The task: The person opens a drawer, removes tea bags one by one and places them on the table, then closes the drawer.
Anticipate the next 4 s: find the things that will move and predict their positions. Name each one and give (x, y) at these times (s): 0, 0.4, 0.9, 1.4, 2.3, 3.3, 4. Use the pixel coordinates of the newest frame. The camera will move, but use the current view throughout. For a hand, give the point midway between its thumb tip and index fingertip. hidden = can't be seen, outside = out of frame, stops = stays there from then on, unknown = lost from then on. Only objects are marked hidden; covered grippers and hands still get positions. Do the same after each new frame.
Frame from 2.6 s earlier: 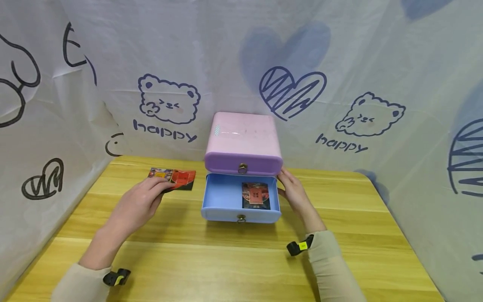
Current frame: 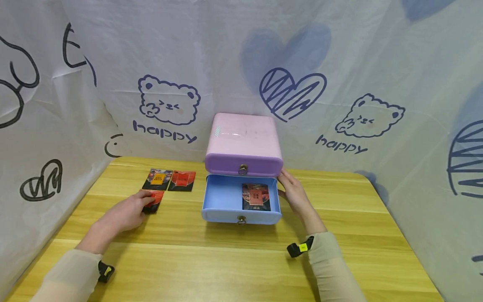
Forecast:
left hand: (152, 204) (154, 204) (155, 205) (162, 198) (183, 192) (223, 188) (246, 191)

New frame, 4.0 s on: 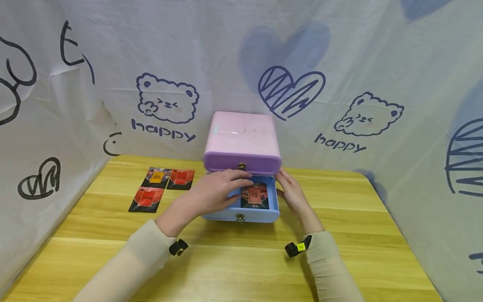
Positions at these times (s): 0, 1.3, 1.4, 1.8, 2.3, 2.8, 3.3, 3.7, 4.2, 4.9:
salmon pink and black tea bag: (254, 195) (259, 198) (259, 198) (259, 197) (259, 196) (257, 193) (255, 190) (252, 188) (241, 184) (213, 172)
left hand: (245, 189) (254, 201) (254, 201) (252, 201) (255, 200) (256, 195) (253, 190) (250, 188) (239, 186) (207, 174)

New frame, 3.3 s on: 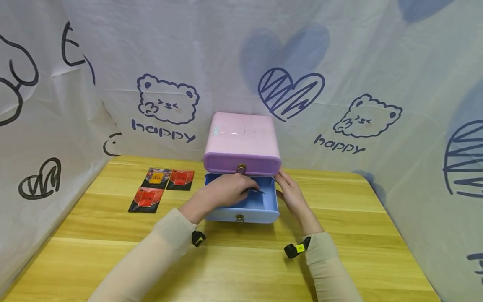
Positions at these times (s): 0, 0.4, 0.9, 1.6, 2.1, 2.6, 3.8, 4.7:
salmon pink and black tea bag: (254, 190) (252, 188) (241, 185) (213, 172) (191, 171) (180, 176) (179, 198) (177, 204)
left hand: (253, 190) (250, 188) (239, 186) (207, 175) (186, 175) (180, 181) (181, 197) (182, 206)

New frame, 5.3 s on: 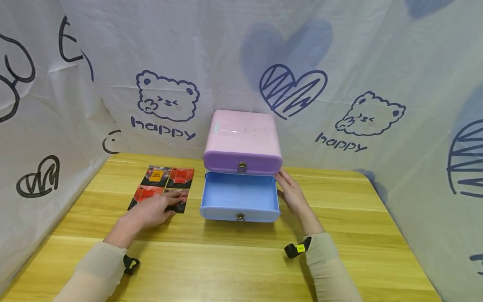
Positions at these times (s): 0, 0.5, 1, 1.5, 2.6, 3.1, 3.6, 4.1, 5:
left hand: (181, 202) (181, 202) (184, 194) (193, 190) (238, 221) (243, 220) (244, 221) (243, 222) (238, 217)

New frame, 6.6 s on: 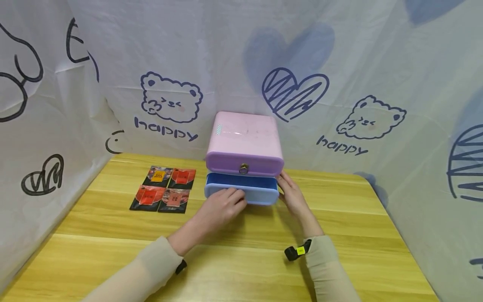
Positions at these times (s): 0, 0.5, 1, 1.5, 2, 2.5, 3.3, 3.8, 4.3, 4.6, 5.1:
left hand: (242, 198) (242, 193) (243, 190) (242, 188) (242, 187) (239, 193) (240, 206) (241, 205) stops

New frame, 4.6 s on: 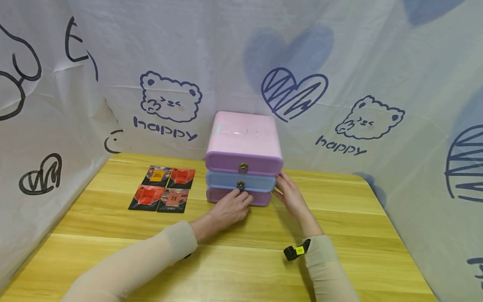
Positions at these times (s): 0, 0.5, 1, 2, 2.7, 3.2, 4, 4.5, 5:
purple drawer: (240, 198) (240, 198) (239, 198) (238, 202) (238, 207) (237, 213) (237, 218) stops
left hand: (243, 204) (242, 203) (240, 201) (238, 207) (236, 216) (235, 229) (235, 242) (238, 245) (247, 232)

